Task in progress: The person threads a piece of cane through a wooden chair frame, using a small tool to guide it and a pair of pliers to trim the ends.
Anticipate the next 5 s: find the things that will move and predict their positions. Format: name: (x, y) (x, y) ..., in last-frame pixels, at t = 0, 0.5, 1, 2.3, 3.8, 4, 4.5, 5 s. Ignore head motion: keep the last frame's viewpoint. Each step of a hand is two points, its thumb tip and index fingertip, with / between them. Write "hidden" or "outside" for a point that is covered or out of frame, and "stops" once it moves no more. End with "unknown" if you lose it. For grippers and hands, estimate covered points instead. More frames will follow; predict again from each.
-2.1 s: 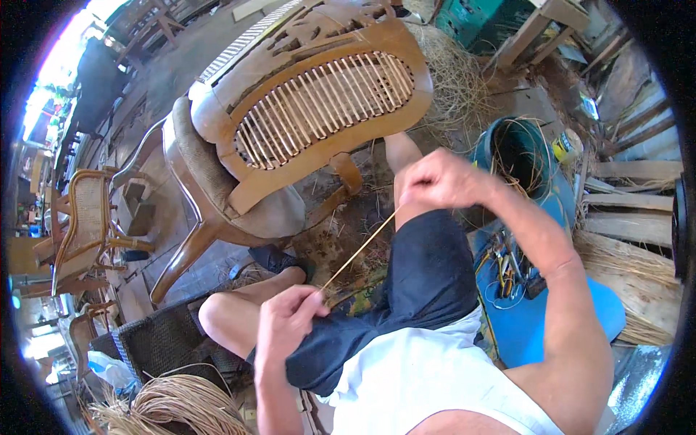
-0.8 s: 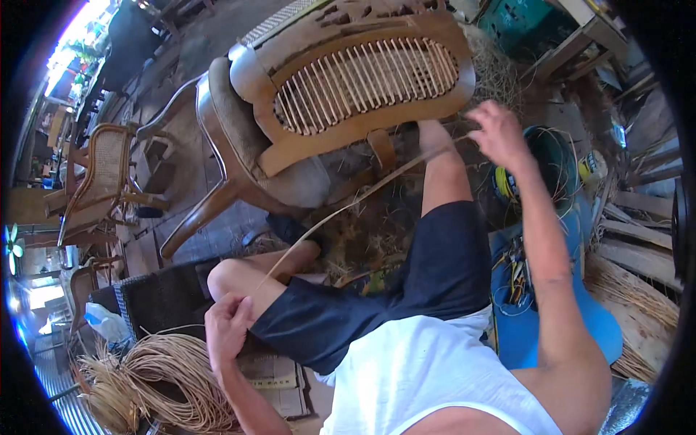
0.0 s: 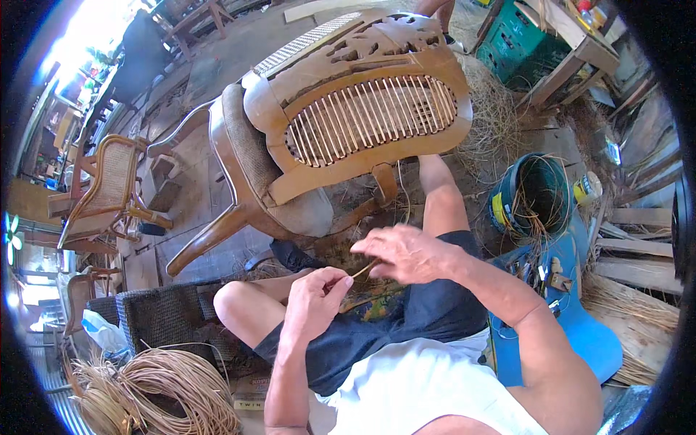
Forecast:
carved wooden chair with cane panels: (332, 125) (332, 125) (332, 125) (330, 125) (324, 105) (327, 102) (318, 100) (313, 109)
thin cane strand: (365, 269) (345, 257) (329, 218) hidden hidden hidden hidden hidden
left hand: (346, 283)/(344, 282) (340, 258)/(335, 256) (212, 275)/(215, 278) (217, 197)/(219, 219) (217, 209)/(220, 224) stops
right hand: (376, 273)/(361, 249) (354, 265)/(349, 261) (459, 169)/(457, 166) (469, 75)/(469, 80) (490, 102)/(482, 107) (490, 106)/(482, 110) stops

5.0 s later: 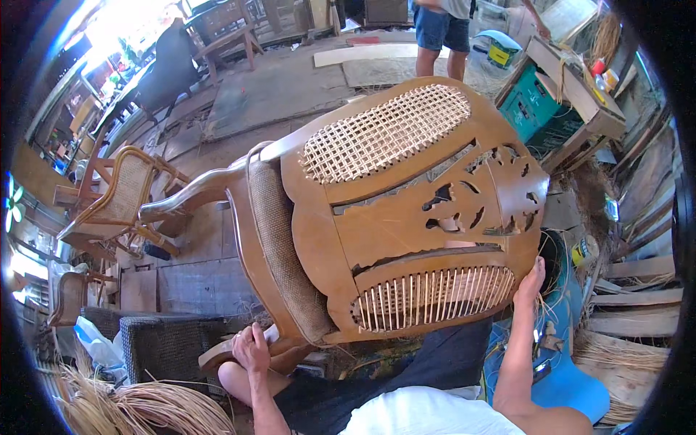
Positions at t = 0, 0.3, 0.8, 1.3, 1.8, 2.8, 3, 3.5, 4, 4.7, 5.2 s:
carved wooden chair with cane panels: (370, 239) (371, 236) (371, 235) (370, 237) (370, 236) (379, 241) (375, 235) (375, 237) (392, 253) (379, 240) (386, 266)
left hand: (254, 325)/(256, 338) (255, 325)/(256, 339) (254, 326)/(256, 339) (255, 326)/(257, 340) (254, 326)/(257, 338) (250, 327)/(250, 328) (251, 326)/(253, 333) (252, 327)/(254, 334) (248, 322)/(250, 326) (249, 326)/(248, 330) (243, 312)/(241, 314)
right hand: (537, 256)/(529, 260) (537, 258)/(529, 258) (538, 257)/(529, 260) (537, 257)/(529, 258) (538, 257)/(530, 259) (534, 256)/(527, 253) (533, 256)/(526, 257) (534, 256)/(527, 254) (531, 252)/(525, 249) (536, 253)/(532, 246) (529, 237)/(530, 231)

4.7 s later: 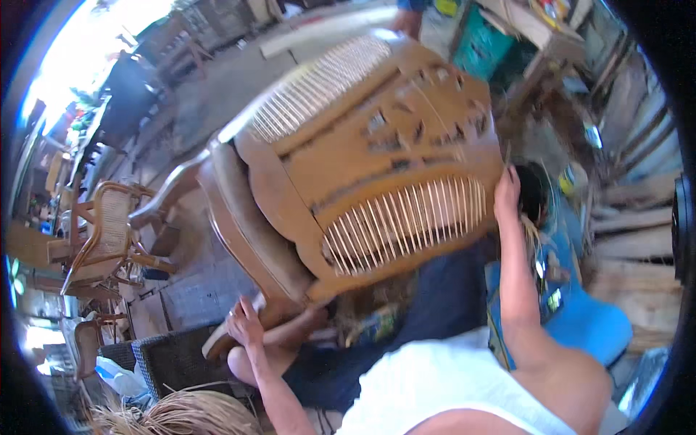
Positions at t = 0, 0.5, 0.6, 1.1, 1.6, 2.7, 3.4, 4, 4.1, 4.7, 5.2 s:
carved wooden chair with cane panels: (339, 179) (351, 201) (355, 199) (347, 205) (346, 205) (354, 210) (355, 217) (350, 206) stops
left hand: (241, 298)/(243, 304) (232, 284)/(233, 291) (233, 284)/(234, 291) (234, 279)/(233, 286) (238, 280)/(236, 286) (244, 294)/(244, 302) (257, 315)/(257, 327) (267, 326)/(265, 332) stops
right hand: (506, 164)/(501, 159) (493, 147)/(494, 143) (493, 147)/(495, 143) (491, 144)/(491, 141) (491, 146)/(490, 143) (495, 142)/(492, 135) (508, 154)/(508, 147) (521, 167)/(515, 168) stops

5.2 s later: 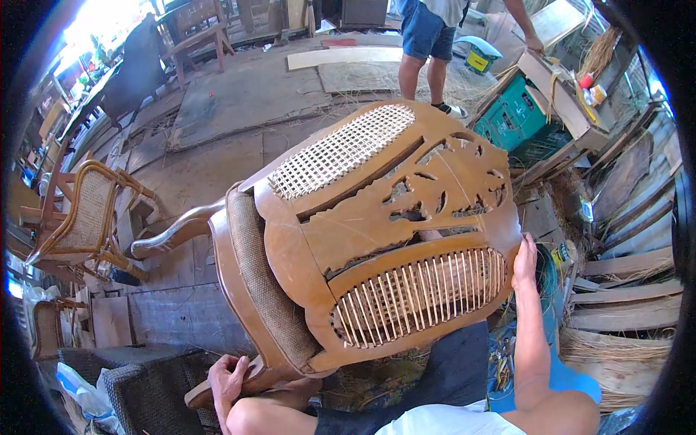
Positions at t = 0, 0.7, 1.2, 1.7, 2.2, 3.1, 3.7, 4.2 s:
carved wooden chair with cane panels: (353, 252) (352, 251) (351, 250) (347, 252) (365, 262) (367, 250) stops
thin cane strand: hidden hidden hidden hidden hidden (440, 364) (379, 326) (388, 359)
left hand: (244, 360)/(240, 365) (244, 358)/(239, 364) (242, 357)/(238, 363) (236, 350)/(233, 358) (202, 341)/(201, 336) (440, 365)/(438, 363) (282, 347)/(274, 337) (310, 392)/(300, 381)
right hand: (522, 233)/(514, 235) (520, 234)/(512, 237) (519, 233)/(512, 236) (516, 229)/(508, 229) (511, 226)/(505, 229) (454, 371)/(455, 365) (527, 370)/(528, 368) (522, 354)/(523, 353)

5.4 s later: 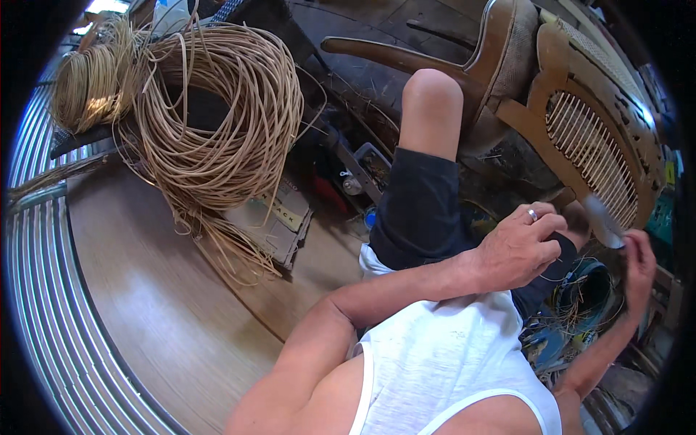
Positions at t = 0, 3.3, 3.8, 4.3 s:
thin cane strand: hidden (294, 169) (291, 166) (298, 149)
left hand: (552, 256)/(551, 251) (280, 145)/(276, 152) (287, 145)/(281, 153) (291, 144)/(283, 156)

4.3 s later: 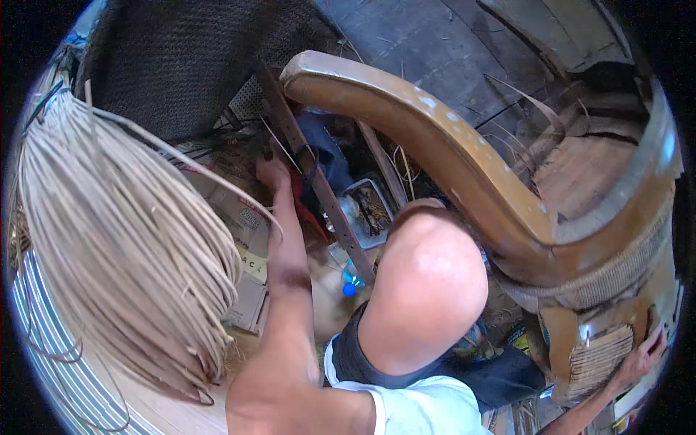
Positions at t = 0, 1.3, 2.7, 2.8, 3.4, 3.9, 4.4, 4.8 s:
thin cane strand: (281, 145) hidden (542, 402) (541, 400) (557, 288) (534, 370) (519, 388) (513, 390)
small flat metal blade tool: hidden hidden (540, 394) (540, 395) (536, 395) (532, 395) (529, 412) (521, 410)
left hand: (271, 141)/(261, 151) (381, 198)/(354, 182) (543, 403)/(548, 389) (542, 403)/(547, 390) unknown
right hand: (657, 333)/(661, 327) (666, 297)/(670, 291) (535, 412)/(532, 408) (535, 408)/(532, 404) (520, 426)/(524, 425) (441, 374)/(444, 374) (469, 351)/(466, 365) (465, 352)/(458, 362)

